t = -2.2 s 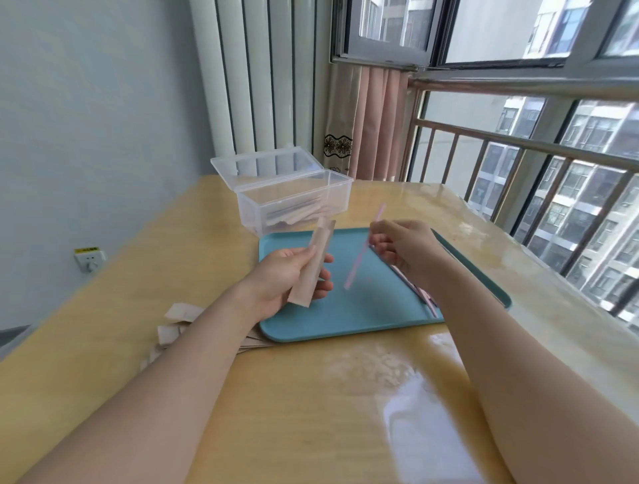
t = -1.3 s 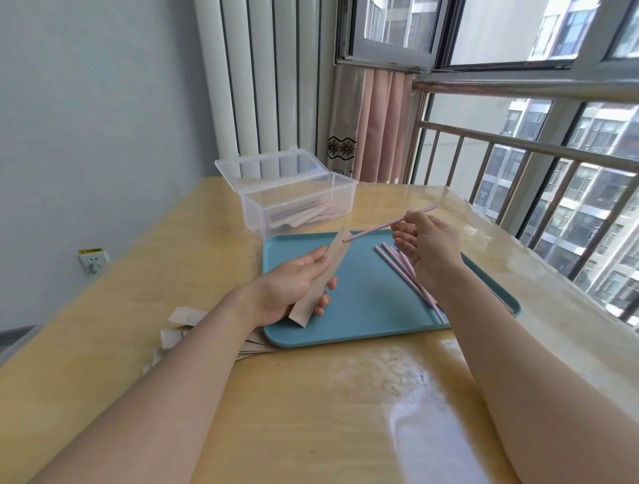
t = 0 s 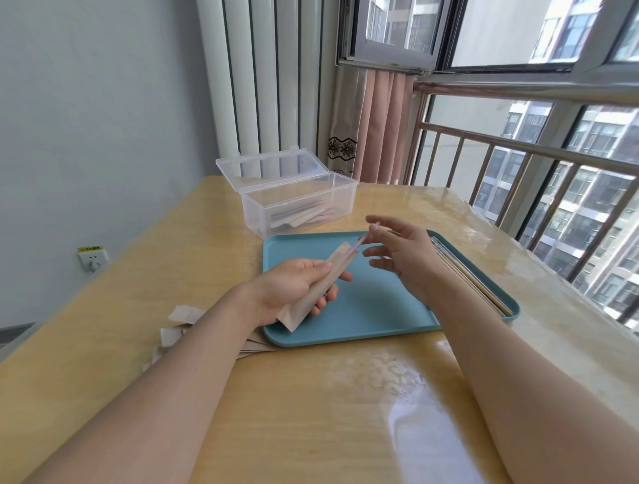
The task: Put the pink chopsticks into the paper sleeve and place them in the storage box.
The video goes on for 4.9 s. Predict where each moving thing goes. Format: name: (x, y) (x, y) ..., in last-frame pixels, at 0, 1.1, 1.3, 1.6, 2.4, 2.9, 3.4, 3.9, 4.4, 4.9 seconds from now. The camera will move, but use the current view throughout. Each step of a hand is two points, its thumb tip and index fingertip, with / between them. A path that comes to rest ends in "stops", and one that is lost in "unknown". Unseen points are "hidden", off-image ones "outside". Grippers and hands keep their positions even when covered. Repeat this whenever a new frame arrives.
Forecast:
brown paper sleeve: (316, 287) (314, 281) (314, 283) (315, 283) (320, 290) (315, 286) (313, 282) (309, 177) (305, 218) (305, 218)
brown paper sleeve: hidden hidden hidden hidden hidden hidden hidden (224, 324) (224, 324) (227, 304)
pink chopstick: (344, 259) (326, 262) (328, 267) (329, 267) (329, 285) (324, 279) (321, 274) (316, 174) hidden hidden
pink chopstick: hidden (418, 284) (419, 282) (381, 223) (387, 224) (342, 251) (323, 269) (316, 174) hidden hidden
left hand: (330, 262)/(349, 279) (327, 256)/(343, 269) (330, 260)/(344, 269) (333, 257)/(349, 264) (336, 268)/(351, 275) (330, 262)/(346, 270) (327, 258)/(341, 266) (253, 220)/(262, 226) (246, 227)/(245, 250) (214, 205)/(237, 235)
right hand: (370, 227)/(365, 221) (402, 273)/(428, 271) (405, 262)/(417, 270) (393, 210)/(392, 214) (398, 210)/(397, 211) (355, 234)/(361, 215) (351, 234)/(346, 235) (345, 166)/(345, 167) (247, 309)/(252, 304) (238, 313)/(249, 307)

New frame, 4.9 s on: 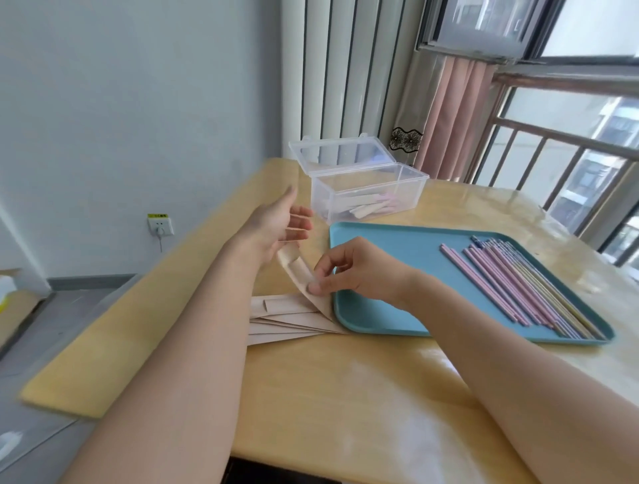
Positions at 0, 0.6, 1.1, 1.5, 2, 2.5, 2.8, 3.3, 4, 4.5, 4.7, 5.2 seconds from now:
brown paper sleeve: (306, 282) (399, 262) (404, 269) (404, 266) (411, 267) (400, 261) (396, 261) (361, 244) (366, 253) stops
pink chopstick: hidden hidden hidden (462, 242) (433, 252) (447, 232) (469, 216) (441, 189) (448, 210) (463, 203) (464, 205) (452, 210)
left hand: (295, 185)/(313, 217) (393, 260)/(403, 259) (397, 266)/(408, 270) (397, 262)/(409, 269) (410, 262)/(424, 268) (405, 240)/(413, 266) (404, 239)/(421, 251) (372, 221)/(387, 231) (382, 228)/(398, 240) (388, 232)/(403, 252) stops
right hand: (313, 292)/(322, 287) (442, 231)/(456, 246) (469, 271)/(483, 271) (463, 229)/(457, 234) (440, 234)/(436, 239) (466, 223)/(454, 224) (492, 209)/(485, 206) (459, 179)/(459, 185) (466, 201)/(465, 206) (484, 193)/(484, 197) (483, 195)/(481, 197) (471, 200)/(470, 203)

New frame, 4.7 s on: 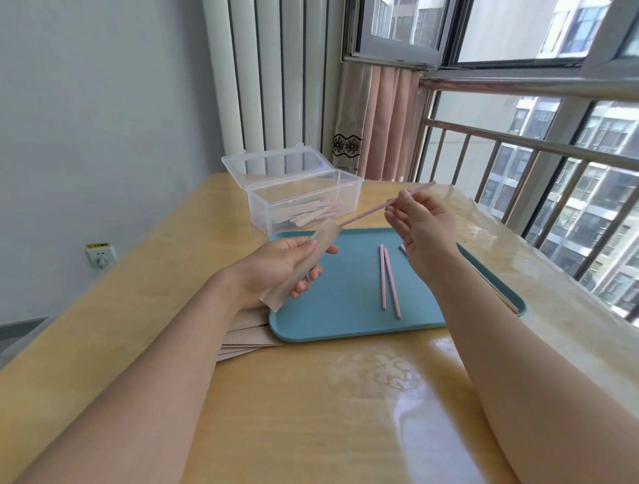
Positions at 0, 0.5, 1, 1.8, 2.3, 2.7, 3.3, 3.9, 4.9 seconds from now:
brown paper sleeve: (301, 266) (298, 266) (301, 272) (307, 276) (310, 280) (308, 282) (315, 286) (310, 287) (305, 287)
pink chopstick: (386, 205) (376, 210) (343, 240) (318, 261) (321, 267) (320, 268) (326, 272) (323, 272) (318, 270)
pink chopstick: (382, 276) (382, 276) (382, 276) (382, 276) (389, 278) (384, 267) (379, 216) (370, 223) (322, 263)
left hand: (316, 239)/(336, 253) (315, 237)/(335, 253) (318, 246)/(335, 265) (322, 250)/(339, 261) (324, 257)/(331, 271) (324, 258)/(328, 272) (331, 263)/(333, 273) (333, 259)/(337, 269) (330, 253)/(333, 264)
right hand: (401, 194)/(400, 195) (391, 200)/(390, 202) (353, 232)/(351, 234) (376, 226)/(391, 243) (383, 270)/(406, 260) (384, 257)/(390, 270) (379, 213)/(375, 212) (359, 227)/(362, 231) (357, 223)/(345, 223)

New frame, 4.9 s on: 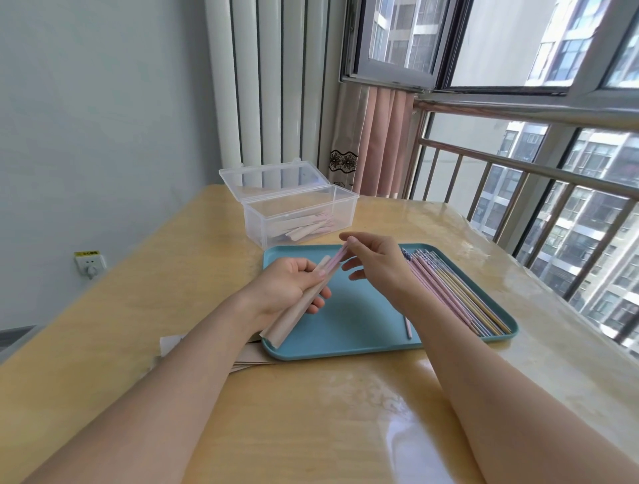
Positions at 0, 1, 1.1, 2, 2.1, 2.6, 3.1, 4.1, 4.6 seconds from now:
brown paper sleeve: (299, 303) (306, 209) (304, 228) hidden hidden hidden hidden hidden hidden
brown paper sleeve: hidden (227, 339) (227, 339) (257, 252) (286, 225) (324, 279) (320, 290) (323, 302) (321, 305)
pink chopstick: (313, 286) (314, 205) hidden hidden hidden hidden hidden hidden hidden
pink chopstick: (316, 279) (313, 204) hidden hidden hidden hidden hidden hidden hidden
pink chopstick: (404, 304) (404, 304) (404, 304) (404, 304) (404, 304) (404, 304) (387, 275) (385, 244) (354, 273)
left hand: (325, 270)/(328, 280) (254, 237)/(255, 256) (259, 260)/(245, 280) (199, 203)/(234, 236) (239, 190)/(265, 224) (336, 270)/(346, 273) (329, 266)/(347, 274) (341, 272)/(360, 281) (337, 276)/(353, 294)
right hand: (352, 240)/(340, 240) (336, 173)/(344, 171) (320, 186)/(323, 180) (251, 257)/(262, 257) (281, 231)/(291, 235) (393, 261)/(426, 272) (378, 257)/(388, 269) (393, 231)/(388, 235) (374, 245)/(377, 232)

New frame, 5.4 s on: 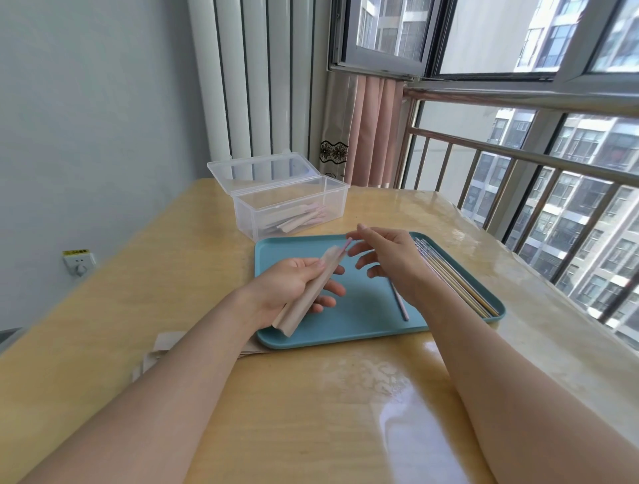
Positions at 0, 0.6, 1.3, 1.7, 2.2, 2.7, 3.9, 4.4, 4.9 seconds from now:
pink chopstick: (396, 287) (364, 268) (380, 228) (376, 229) (342, 251) (318, 263) hidden hidden hidden
left hand: (325, 260)/(342, 274) (321, 266)/(335, 282) (325, 269)/(340, 276) (323, 263)/(341, 277) (323, 264)/(340, 278) (317, 255)/(335, 267) (220, 219)/(232, 238) (224, 237)/(235, 262) (222, 237)/(234, 263)
right hand: (362, 226)/(351, 243) (358, 254)/(363, 264) (391, 219)/(389, 221) (385, 220)/(382, 223) (347, 244)/(347, 238) (346, 238)/(342, 222) (249, 246)/(256, 248) (210, 357)/(208, 329) (203, 362)/(197, 333)

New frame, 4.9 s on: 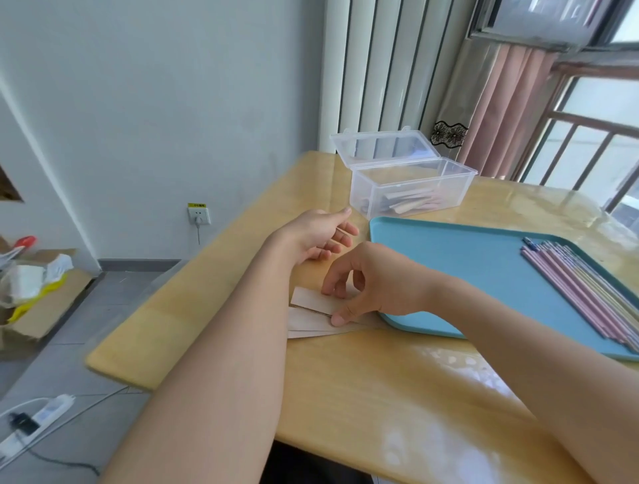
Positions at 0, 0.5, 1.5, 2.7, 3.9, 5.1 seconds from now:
brown paper sleeve: (323, 303) (348, 269) (427, 272) (422, 280) (414, 277) (428, 269)
pink chopstick: hidden hidden (541, 292) (512, 234) (457, 253) (449, 260)
left hand: (348, 207)/(354, 234) (352, 201)/(360, 226) (454, 238)/(470, 267) (467, 248)/(479, 270) (469, 245)/(490, 271) (457, 247)/(473, 268)
right hand: (330, 322)/(324, 293) (339, 265)/(347, 254) (529, 268)/(564, 277) (526, 224)/(521, 226) (514, 216)/(501, 213) (586, 268)/(601, 275)

